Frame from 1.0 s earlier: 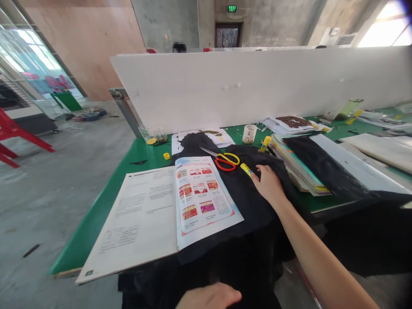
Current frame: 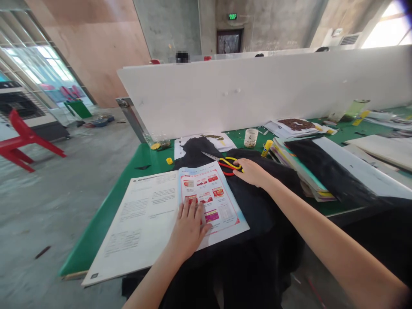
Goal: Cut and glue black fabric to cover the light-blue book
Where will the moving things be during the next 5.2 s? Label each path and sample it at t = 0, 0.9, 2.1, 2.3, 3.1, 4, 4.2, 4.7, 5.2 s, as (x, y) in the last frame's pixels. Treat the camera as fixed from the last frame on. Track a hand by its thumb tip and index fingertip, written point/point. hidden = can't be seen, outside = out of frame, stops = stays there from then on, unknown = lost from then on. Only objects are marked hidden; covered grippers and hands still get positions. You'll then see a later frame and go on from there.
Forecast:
red and yellow scissors: (224, 162) (222, 161) (226, 144) stops
left hand: (210, 223)/(204, 203) (198, 185)/(191, 174) (199, 185)/(191, 174) (199, 185)/(191, 174) (198, 185)/(191, 174) (198, 186)/(191, 175) (198, 186)/(191, 174) (198, 186)/(191, 175) (200, 186)/(198, 174)
right hand: (235, 170)/(234, 164) (226, 167)/(229, 162) (227, 145)/(232, 142) (224, 146)/(228, 143) (232, 167)/(237, 164) (240, 220)/(240, 210) (222, 226)/(219, 222) (220, 237)/(214, 232) (226, 245)/(217, 239)

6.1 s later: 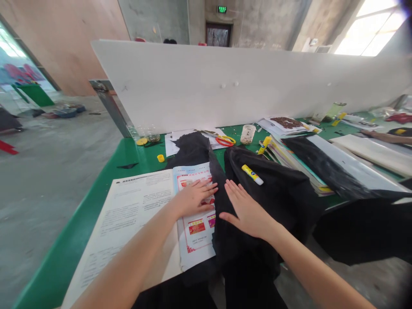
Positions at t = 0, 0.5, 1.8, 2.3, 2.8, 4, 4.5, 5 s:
red and yellow scissors: (221, 139) (221, 139) (218, 139) (221, 143) (225, 148) (232, 151) stops
black fabric: (256, 204) (257, 206) (247, 209) (247, 209) (247, 209) (243, 208) (241, 207) (245, 206)
right hand: (221, 219)/(223, 189) (217, 227)/(223, 194) (224, 144)/(226, 142) unknown

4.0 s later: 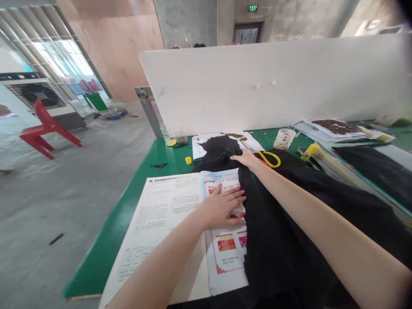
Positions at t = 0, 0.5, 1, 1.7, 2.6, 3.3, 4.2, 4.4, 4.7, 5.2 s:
black fabric: (280, 227) (280, 228) (282, 226) (280, 227) (280, 235) (280, 239) (283, 241) (279, 240) (280, 239) (281, 237)
right hand: (232, 157)/(234, 155) (240, 157)/(237, 152) (248, 166)/(248, 160) (241, 168)/(239, 164) (241, 170)/(237, 170) (241, 169)/(239, 169) (244, 169)/(237, 167) (243, 169)/(237, 168) stops

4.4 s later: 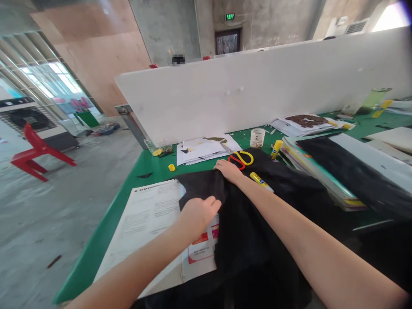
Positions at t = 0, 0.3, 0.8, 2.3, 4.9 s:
red and yellow scissors: (239, 158) (239, 158) (239, 158) (239, 158) (263, 130)
black fabric: (251, 230) (252, 230) (251, 227) (259, 219) (258, 219)
left hand: (211, 210)/(216, 208) (231, 217)/(236, 208) (213, 188)/(214, 184) (230, 199)/(230, 185) (238, 212)/(231, 186)
right hand: (219, 170)/(215, 170) (218, 170)/(216, 171) (218, 170)/(217, 172) (231, 166)/(227, 167) (258, 139)/(266, 127)

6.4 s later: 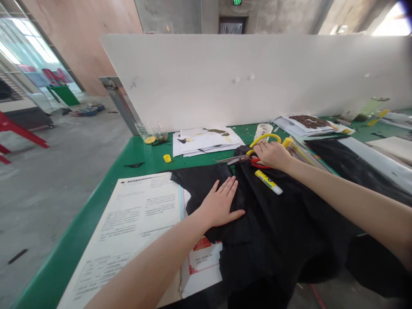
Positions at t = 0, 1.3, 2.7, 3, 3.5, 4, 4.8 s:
red and yellow scissors: (252, 154) (250, 157) (243, 160) (243, 161) (240, 160) (236, 161) (238, 162)
left hand: (246, 213)/(239, 183) (247, 216)/(247, 188) (247, 217)/(240, 184) unknown
right hand: (255, 155)/(258, 151) (253, 158)/(257, 154) (250, 158)/(249, 155) (250, 158)/(250, 155) (243, 165)/(247, 154) (243, 159)/(241, 155) (242, 166)/(245, 156)

